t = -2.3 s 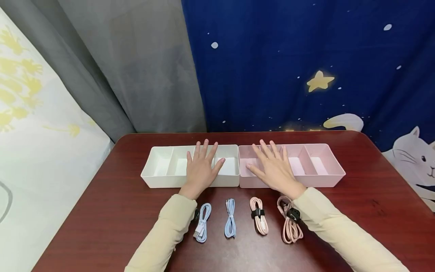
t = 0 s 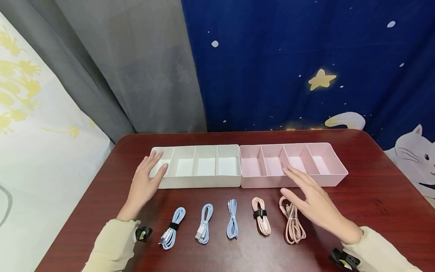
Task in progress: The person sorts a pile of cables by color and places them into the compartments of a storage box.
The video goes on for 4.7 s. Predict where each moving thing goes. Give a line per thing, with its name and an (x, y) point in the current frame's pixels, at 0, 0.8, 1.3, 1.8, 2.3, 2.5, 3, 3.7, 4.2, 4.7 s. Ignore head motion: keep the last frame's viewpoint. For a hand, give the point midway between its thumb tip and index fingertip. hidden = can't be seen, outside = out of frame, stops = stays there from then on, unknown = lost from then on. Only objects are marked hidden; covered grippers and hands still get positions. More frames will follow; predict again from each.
left hand: (160, 159) (145, 158) (140, 159) (139, 160) (141, 160) (142, 161) stops
right hand: (279, 180) (294, 192) (302, 196) (302, 200) (299, 205) (297, 207) (295, 211) (292, 215) (292, 211) (289, 211)

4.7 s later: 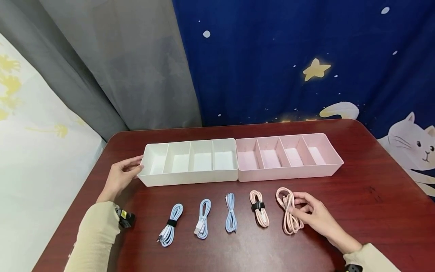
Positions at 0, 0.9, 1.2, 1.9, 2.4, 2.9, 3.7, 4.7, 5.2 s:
large pink coiled cable: (290, 212) (289, 212) (289, 212) (291, 212) (292, 213) (292, 213) (292, 213) (294, 203) (295, 194)
right hand: (287, 203) (285, 203) (283, 202) (286, 204) (289, 204) (289, 202) (288, 202) (291, 193) (292, 183)

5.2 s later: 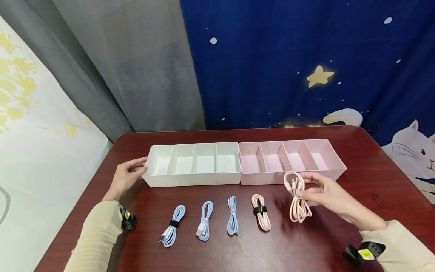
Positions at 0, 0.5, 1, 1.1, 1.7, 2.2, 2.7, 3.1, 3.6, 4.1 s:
large pink coiled cable: (297, 197) (296, 188) (294, 180) (294, 179) (289, 163) (285, 158) (280, 157) (281, 153) (279, 152) (276, 152)
right hand: (294, 186) (292, 178) (291, 171) (290, 169) (286, 154) (282, 150) (277, 147) (277, 144) (275, 143) (272, 143)

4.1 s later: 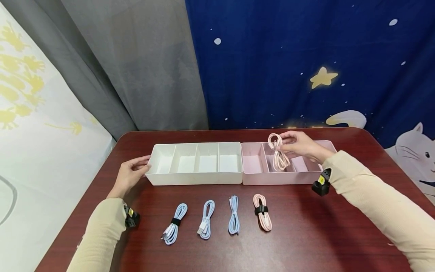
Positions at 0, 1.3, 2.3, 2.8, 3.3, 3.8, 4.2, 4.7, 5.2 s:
large pink coiled cable: (279, 153) (273, 158) (272, 159) (272, 159) (272, 160) (272, 161) stops
right hand: (275, 143) (269, 151) (266, 153) (265, 153) (266, 154) (269, 151) stops

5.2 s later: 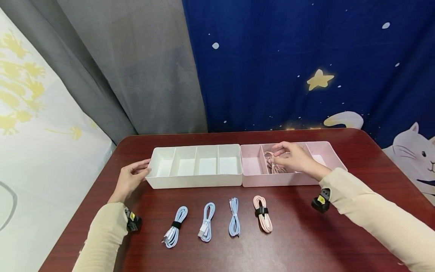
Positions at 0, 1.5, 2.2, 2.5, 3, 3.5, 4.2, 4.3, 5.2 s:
right hand: (269, 155) (268, 168) (266, 181) (264, 186) (266, 196) (264, 202) (261, 204) stops

